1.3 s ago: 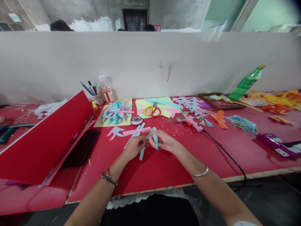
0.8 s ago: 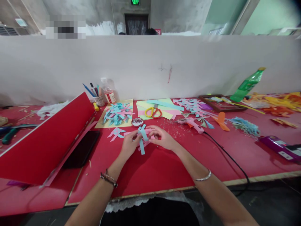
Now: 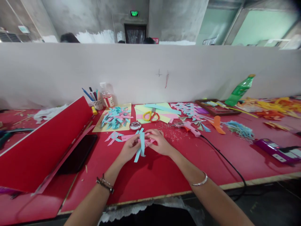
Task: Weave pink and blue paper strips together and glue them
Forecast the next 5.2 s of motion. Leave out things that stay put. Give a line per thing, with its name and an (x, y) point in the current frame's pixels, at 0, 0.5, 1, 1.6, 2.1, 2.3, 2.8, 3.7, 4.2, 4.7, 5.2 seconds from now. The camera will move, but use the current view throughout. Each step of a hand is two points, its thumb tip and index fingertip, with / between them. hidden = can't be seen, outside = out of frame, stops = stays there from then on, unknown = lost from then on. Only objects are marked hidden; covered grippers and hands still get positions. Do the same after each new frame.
folded blue paper strip: (142, 144) (143, 146) (143, 150) (134, 160) (133, 164) (134, 163) (133, 167) (140, 155) (143, 138) (145, 139) (146, 140)
left hand: (145, 141)/(146, 136) (147, 143)/(148, 140) (144, 140)/(145, 146) (145, 139)/(146, 138) (142, 137)/(142, 143) (140, 136)/(139, 143) (145, 140)/(144, 148) (145, 139)/(147, 144) (142, 138)/(142, 144) (144, 140)/(146, 142) (144, 140)/(145, 145)
right hand: (147, 142)/(144, 140) (149, 137)/(147, 139) (151, 135)/(150, 137) (147, 140)/(147, 144) (147, 140)/(146, 143) (148, 140)/(148, 144) (147, 140)/(147, 144) (149, 137)/(148, 140) (148, 137)/(147, 142) (147, 139)/(150, 146) (148, 139)/(151, 147)

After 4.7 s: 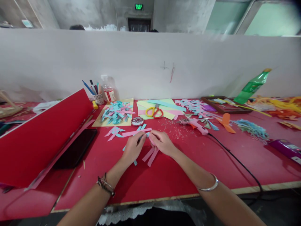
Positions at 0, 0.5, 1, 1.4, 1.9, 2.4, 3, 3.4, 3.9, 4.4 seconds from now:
folded blue paper strip: (147, 135) (148, 136) (147, 139) (146, 142) (139, 146) (133, 151) (140, 131) (135, 134) (133, 136) (131, 139)
folded blue paper strip: (139, 131) (139, 131) (139, 131) (139, 131) (141, 129) (145, 124) (168, 120) (168, 126) (161, 129) (163, 130)
folded pink paper strip: (152, 142) (153, 143) (154, 146) (152, 147) (149, 142) (151, 137) (153, 134) (149, 141) (146, 137) (148, 142)
pink paper strip: (136, 132) (136, 132) (136, 132) (136, 132) (136, 132) (136, 123) (143, 123) stops
left hand: (146, 135)/(148, 138) (146, 136)/(147, 142) (149, 139)/(147, 145) (148, 141)/(146, 145) (145, 138)/(145, 141) (141, 133)/(142, 135) (139, 130)/(140, 132) (132, 128)/(133, 130) (132, 127)/(131, 131) (132, 127)/(130, 131)
right hand: (149, 135)/(152, 142) (150, 134)/(153, 143) (149, 139)/(153, 147) (148, 138)/(154, 146) (147, 127)/(141, 126) (153, 119)/(152, 120) (180, 112)/(180, 117) (179, 116)/(180, 119) (171, 120)/(171, 122) (175, 119)/(175, 122)

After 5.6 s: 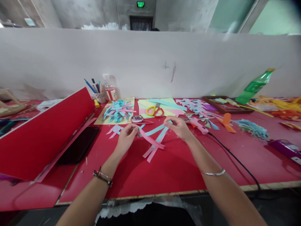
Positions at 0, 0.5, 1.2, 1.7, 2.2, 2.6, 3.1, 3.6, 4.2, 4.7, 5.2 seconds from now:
folded blue paper strip: (140, 131) (135, 135) (129, 154) (131, 150) (141, 138) (140, 139) (143, 136) (143, 136) (142, 140) (144, 142) (152, 127)
folded blue paper strip: (159, 131) (147, 128) (143, 127) stops
folded pink paper strip: (150, 139) (149, 133) (148, 130) (149, 133) (150, 135) (147, 132) (148, 132) (147, 131) (148, 132) (152, 138) (164, 139)
left hand: (138, 127)/(138, 131) (143, 132)/(144, 132) (143, 131)/(144, 131) (143, 130)/(143, 131) (143, 131)/(144, 132) (143, 131)/(143, 131) (144, 132)/(144, 132) (144, 132)/(144, 132) (145, 133)/(145, 133) (148, 137)/(148, 132) (146, 135)/(149, 138)
right hand: (164, 123)/(165, 125) (150, 134)/(148, 131) (149, 130)/(143, 128) (151, 130)/(150, 130) (150, 131)/(149, 133) (148, 133)/(145, 133) (147, 134)/(148, 138) (147, 134)/(148, 138) (148, 133)/(152, 143) (149, 131)/(154, 142) (166, 116)/(168, 125)

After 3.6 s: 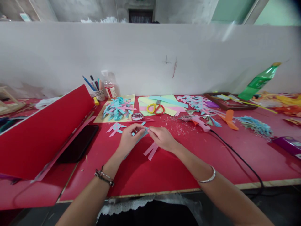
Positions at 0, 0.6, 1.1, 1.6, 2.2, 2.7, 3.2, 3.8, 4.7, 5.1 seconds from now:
folded blue paper strip: (143, 134) (142, 138) (144, 140) (152, 125) (143, 160) (145, 161) (141, 159) (138, 165) stops
folded blue paper strip: (143, 124) (143, 124) (143, 124) (143, 124) (143, 124) (143, 124) (143, 124) (153, 132) (146, 133) hidden
folded pink paper strip: (148, 129) (148, 130) (152, 135) (166, 137) (168, 145) (152, 137) (152, 136) (162, 150) stops
left hand: (144, 130)/(145, 129) (145, 131)/(146, 130) (149, 135)/(148, 129) (147, 133)/(150, 136) (152, 139)/(149, 143) (151, 137)/(149, 142) (150, 136)/(145, 140) (150, 143)/(146, 146) (151, 143)/(148, 145) (151, 144)/(149, 146)
right hand: (148, 132)/(149, 136) (149, 131)/(152, 140) (150, 129)/(155, 139) (168, 113)/(170, 123) (150, 136)/(156, 144) (150, 134)/(154, 140) (151, 128)/(151, 134) (152, 135)/(152, 131) (146, 140)/(142, 133) (145, 145)/(141, 141)

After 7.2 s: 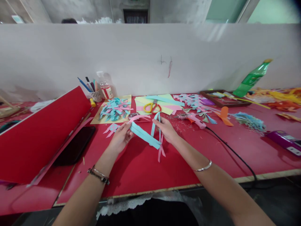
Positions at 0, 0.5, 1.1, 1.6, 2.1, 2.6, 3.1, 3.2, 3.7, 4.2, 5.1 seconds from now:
folded blue paper strip: (145, 136) (146, 140) (145, 139) (142, 139) (144, 143) (145, 144) (145, 145) (144, 145) (145, 145) stops
folded blue paper strip: (156, 126) (157, 128) (154, 119) (154, 123) (159, 125) (157, 125) (157, 125) (157, 123) (157, 127) (156, 126) (155, 131)
folded pink paper strip: (141, 117) (143, 117) (139, 115) (138, 111) (144, 115) (145, 116) (146, 116) (145, 116) (146, 119) (147, 120) (142, 122)
left hand: (132, 123)/(131, 127) (135, 125)/(133, 127) (132, 123)/(131, 126) (129, 122)/(128, 123) (133, 124)/(133, 125) (135, 125)/(135, 127) (135, 125)/(135, 127) (135, 125)/(135, 127) (137, 126)/(137, 128) (139, 127)/(138, 129) (140, 128)/(138, 129)
right hand: (153, 120)/(155, 123) (156, 118)/(156, 119) (161, 116)/(161, 113) (161, 114)/(159, 114) (159, 116)/(160, 119) (161, 114)/(162, 118) (162, 114)/(162, 117) (162, 113)/(163, 117) (160, 116)/(160, 117) (154, 121)/(154, 124) (151, 123)/(150, 121)

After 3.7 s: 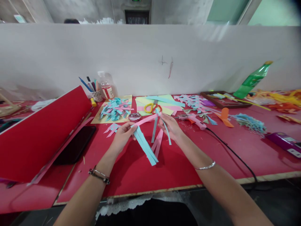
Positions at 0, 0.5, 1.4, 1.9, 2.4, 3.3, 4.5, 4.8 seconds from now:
folded blue paper strip: (146, 146) (146, 146) (147, 145) (148, 145) (148, 144) (149, 146) (150, 149) (154, 150)
folded blue paper strip: (158, 127) (156, 126) (155, 131) (155, 133) (154, 134) (155, 140) (158, 146) (160, 144)
folded pink paper strip: (147, 119) (148, 120) (142, 122) (142, 123) (145, 121) (148, 121) (150, 123) (153, 120)
left hand: (137, 126)/(137, 128) (140, 128)/(138, 129) (141, 128)/(138, 129) (140, 128)/(138, 129) (139, 127)/(138, 129) (139, 127)/(138, 131) (141, 129)/(141, 133) (143, 131)/(143, 135)
right hand: (160, 116)/(161, 117) (155, 121)/(154, 124) (151, 123)/(151, 121) (151, 121)/(151, 126) (148, 125)/(149, 131) (146, 129)/(147, 134) (146, 127)/(145, 130) (147, 128)/(146, 130)

